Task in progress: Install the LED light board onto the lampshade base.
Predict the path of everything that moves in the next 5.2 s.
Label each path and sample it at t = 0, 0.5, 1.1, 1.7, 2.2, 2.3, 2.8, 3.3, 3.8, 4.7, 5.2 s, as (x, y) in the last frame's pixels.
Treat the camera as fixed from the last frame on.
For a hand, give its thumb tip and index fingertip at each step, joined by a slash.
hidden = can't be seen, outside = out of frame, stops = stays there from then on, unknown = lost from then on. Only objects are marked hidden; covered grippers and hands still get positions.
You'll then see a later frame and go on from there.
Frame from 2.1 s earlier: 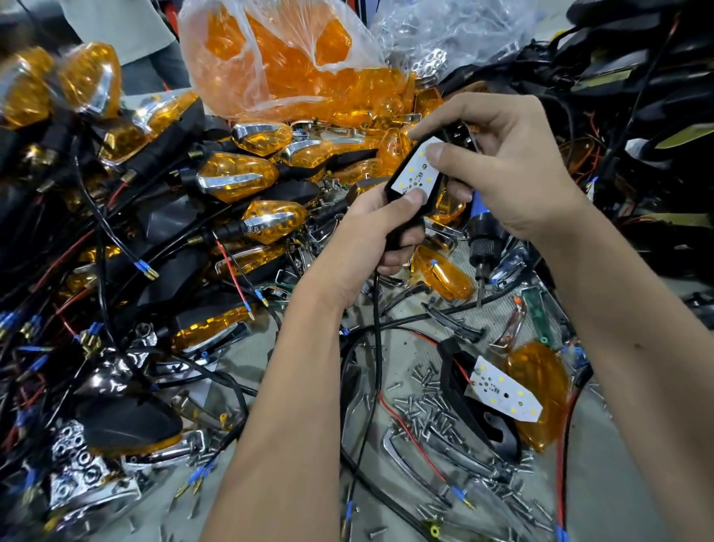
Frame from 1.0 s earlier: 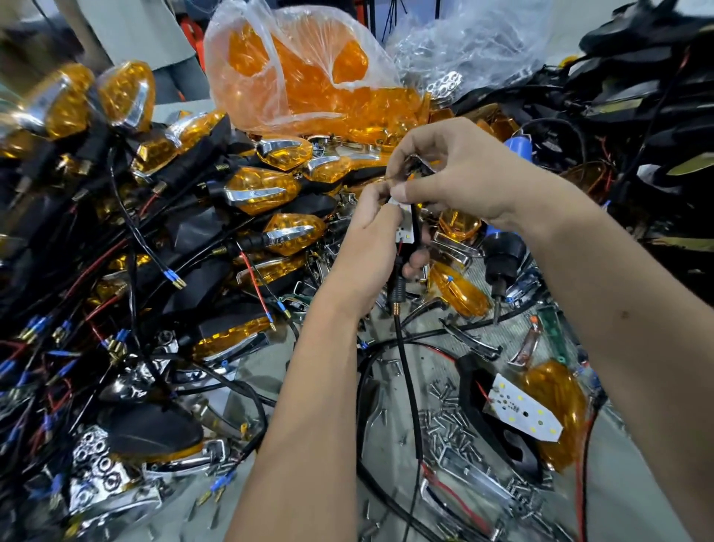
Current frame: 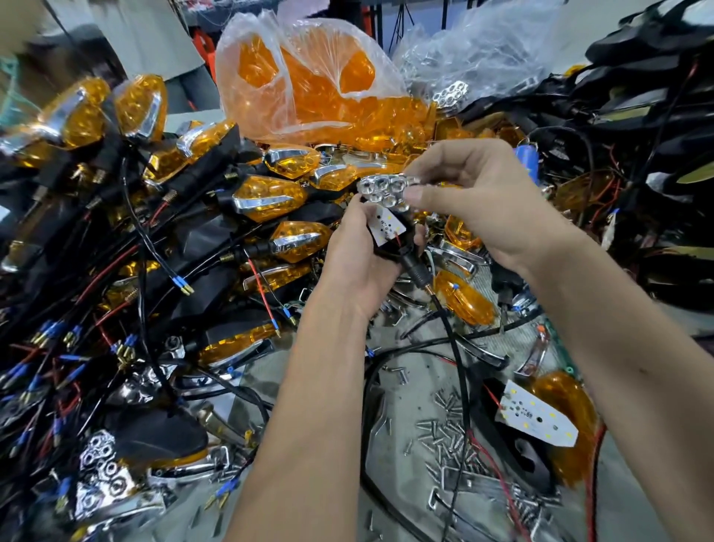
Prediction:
black lamp base with cable: (393, 239) (405, 244) (403, 246) (403, 255) (399, 246) (401, 243) (408, 229) (415, 225) (424, 201) (359, 238) (346, 237)
chrome reflector insert: (388, 190) (403, 208) (399, 222) (397, 232) (391, 224) (394, 221) (399, 212) (402, 206) (415, 180) (349, 216) (329, 217)
left hand: (376, 208)/(399, 210) (383, 216)/(408, 209) (382, 211)/(410, 208) (390, 215)/(421, 206) (369, 194)/(406, 203) (381, 196)/(406, 196) (381, 188)/(407, 183) (398, 193)/(402, 188) (413, 167)/(415, 164) (344, 198)/(356, 200) (325, 197)/(337, 197)
right hand: (405, 198)/(412, 185) (407, 208)/(399, 195) (403, 219)/(378, 180) (399, 235)/(375, 194) (393, 231)/(389, 162) (393, 226)/(402, 176) (400, 215)/(390, 214) (401, 217)/(406, 207) (416, 189)/(421, 194) (466, 210)/(470, 217) (446, 225)/(459, 223)

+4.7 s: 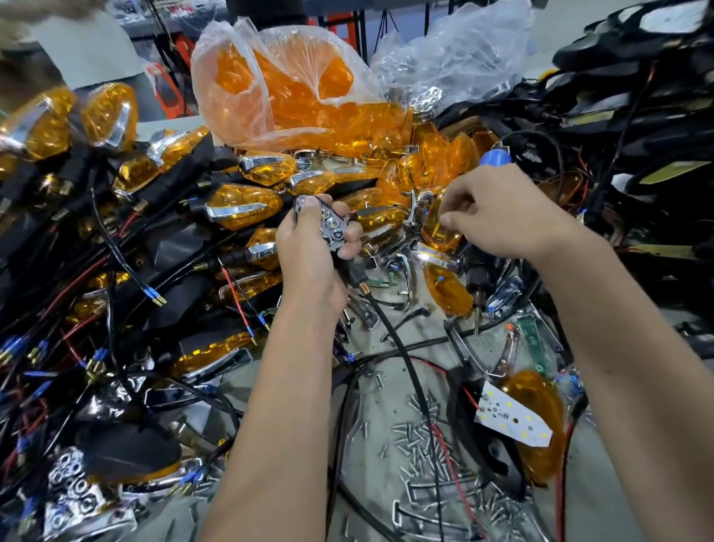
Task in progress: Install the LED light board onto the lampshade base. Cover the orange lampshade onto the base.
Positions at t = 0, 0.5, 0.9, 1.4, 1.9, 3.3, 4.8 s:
black lamp base with cable: (335, 244) (321, 243) (324, 241) (325, 240) (336, 239) (379, 253) (378, 212)
chrome reflector insert: (325, 222) (305, 223) (311, 222) (311, 221) (325, 217) hidden hidden
orange lampshade with chrome strip: (447, 288) (447, 288) (447, 288) (447, 288) (451, 292) (368, 222) (362, 192)
assembled orange turn signal: (377, 221) (377, 221) (376, 222) (387, 200) (344, 177) stops
left hand: (319, 204)/(331, 206) (300, 204)/(311, 204) (303, 203)/(316, 205) (304, 203)/(317, 204) (320, 202)/(331, 203) (365, 223)/(393, 212) (345, 187)/(357, 161)
right hand: (440, 214)/(444, 221) (421, 228)/(433, 226) (387, 224)/(379, 197) (404, 176)/(411, 189) (415, 295)/(456, 281) (384, 242)/(362, 171) (374, 204)/(377, 199)

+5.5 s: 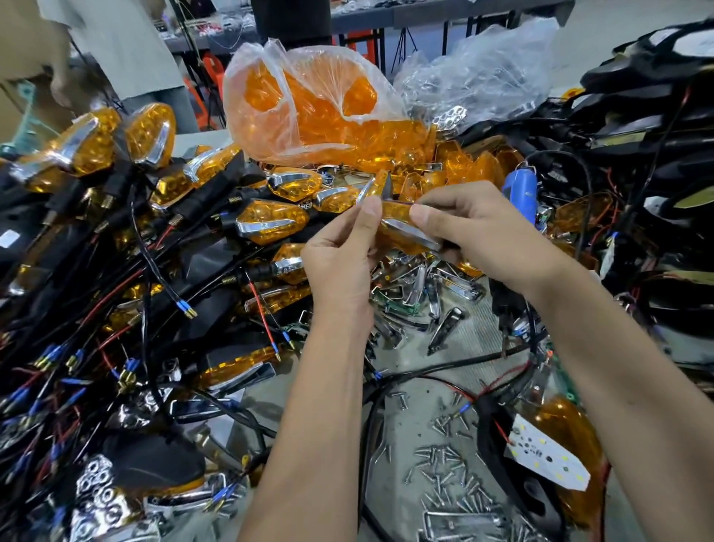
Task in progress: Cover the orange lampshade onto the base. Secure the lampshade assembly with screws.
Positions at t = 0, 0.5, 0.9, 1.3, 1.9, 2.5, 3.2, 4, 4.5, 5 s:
black lamp base with cable: (411, 232) (381, 278) (374, 261) (371, 251) (377, 264) (372, 237) (368, 243) (378, 238) (385, 251) (390, 281)
orange lampshade with chrome strip: (402, 227) (380, 258) (374, 244) (374, 245) (375, 247) (366, 255) (365, 258) (367, 251) (368, 231) (378, 257)
left hand: (381, 207)/(387, 209) (300, 190)/(348, 240) (295, 217)/(345, 241) (292, 198)/(344, 240) (292, 208)/(332, 247) (292, 189)/(360, 217) (288, 206)/(332, 244) (291, 193)/(342, 236) (298, 184)/(367, 200) (300, 189)/(352, 240)
right hand: (412, 211)/(418, 238) (386, 250)/(387, 275) (382, 283)/(366, 237) (382, 254)/(366, 227) (383, 283)/(371, 237) (391, 219)/(385, 255) (368, 274)/(378, 250) (375, 276)/(359, 246) (384, 240)/(372, 229) (379, 238)/(366, 270)

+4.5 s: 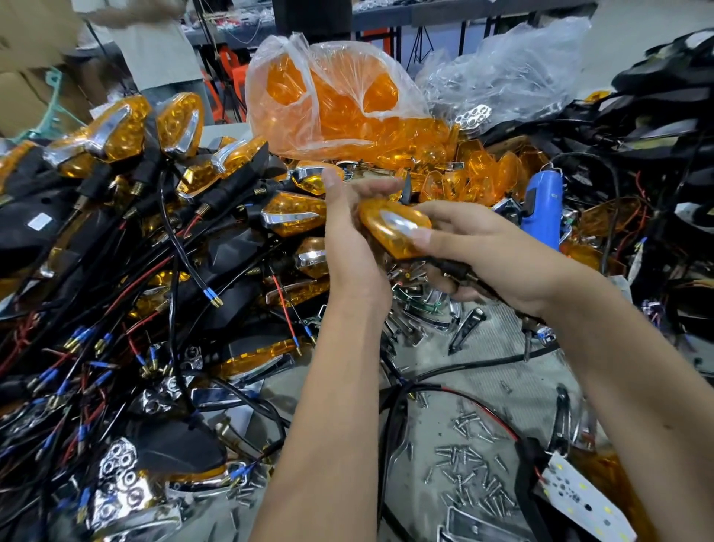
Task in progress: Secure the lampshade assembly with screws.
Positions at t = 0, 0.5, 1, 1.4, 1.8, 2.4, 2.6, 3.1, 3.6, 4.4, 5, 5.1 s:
black lamp base with cable: (411, 248) (415, 278) (436, 198) (454, 219) (456, 211) (460, 200) (454, 216) (441, 229) (450, 232) (454, 232) (470, 225) (472, 227)
orange lampshade with chrome strip: (394, 227) (404, 253) (429, 212) (450, 201) (461, 229) (449, 215) (451, 232) (443, 249) (449, 216) (451, 215) (451, 225) (447, 227)
left hand: (326, 177)/(394, 195) (327, 183)/(379, 235) (407, 193)/(410, 190) (444, 196)/(444, 188) (460, 221)/(458, 215) (420, 211)/(422, 197) (427, 204)/(429, 227) (426, 240)/(432, 221) (449, 240)/(443, 210) (412, 214)/(431, 227) (414, 228)/(429, 206) (412, 227)/(423, 197)
right hand: (411, 236)/(397, 225) (406, 234)/(390, 266) (422, 233)/(445, 205) (461, 154)/(471, 219) (492, 171)/(492, 227) (435, 229)/(459, 218) (431, 246)/(456, 221) (451, 222)/(441, 227) (455, 257)/(475, 223) (436, 226)/(436, 199) (434, 242)/(446, 206) (434, 245)/(449, 220)

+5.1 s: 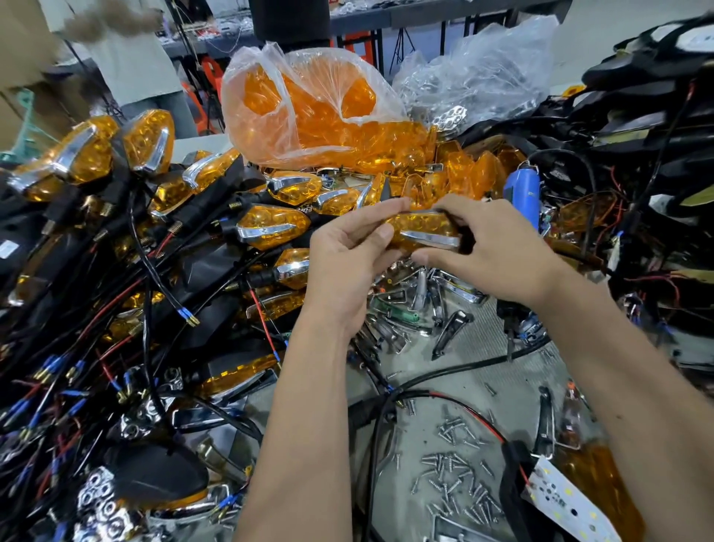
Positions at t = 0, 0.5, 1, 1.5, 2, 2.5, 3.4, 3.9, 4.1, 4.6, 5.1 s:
black lamp base with cable: (448, 230) (429, 220) (406, 211) (405, 251) (399, 239) (409, 229) (412, 243) (419, 238) (421, 238) (428, 232) (421, 213)
orange lampshade with chrome strip: (424, 231) (426, 234) (402, 230) (406, 276) (394, 221) (405, 210) (410, 229) (412, 221) stops
left hand: (389, 233)/(399, 203) (403, 236)/(405, 210) (377, 205)/(388, 182) (352, 198)/(377, 261) (348, 194)/(381, 223) (385, 222)/(385, 211) (386, 225)/(398, 221) (396, 225)/(401, 223) (396, 226)/(400, 219) (396, 230)/(397, 214) (399, 236)/(399, 208)
right hand: (412, 251)/(426, 224) (419, 237)/(429, 230) (393, 236)/(412, 212) (394, 288)/(395, 245) (406, 260)/(422, 239) (408, 245)/(401, 206) (405, 240)/(403, 219) (408, 244)/(412, 207) (408, 247)/(414, 204) (405, 247)/(410, 209) (413, 230)/(410, 216)

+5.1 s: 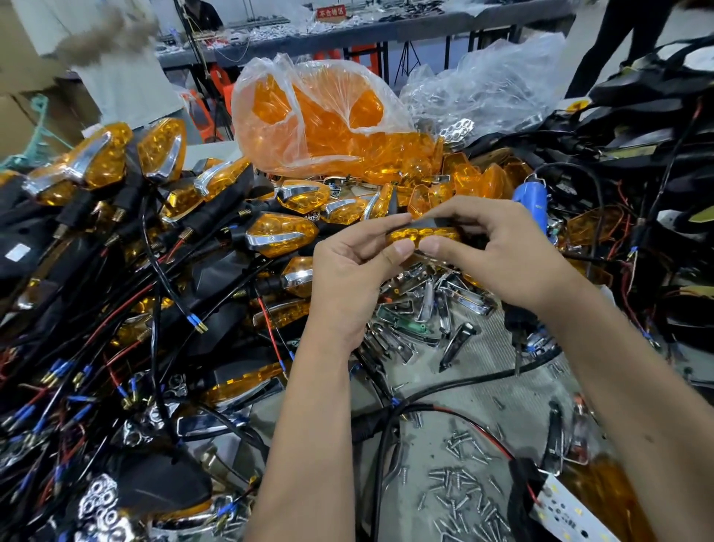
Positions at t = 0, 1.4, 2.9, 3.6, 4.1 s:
black lamp base with cable: (430, 225) (386, 285) (377, 227) (354, 259) (385, 264)
orange lampshade with chrome strip: (423, 236) (382, 267) (376, 207) hidden hidden
small silver screw: hidden hidden hidden (429, 233) (397, 235)
left hand: (408, 246)/(409, 218) (310, 207)/(349, 250) (345, 210)/(371, 214) (349, 224)/(353, 213) (353, 199)/(395, 243)
right hand: (422, 241)/(419, 227) (403, 235)/(403, 269) (450, 298)/(467, 300) (439, 229)/(428, 228) (403, 235)/(405, 239)

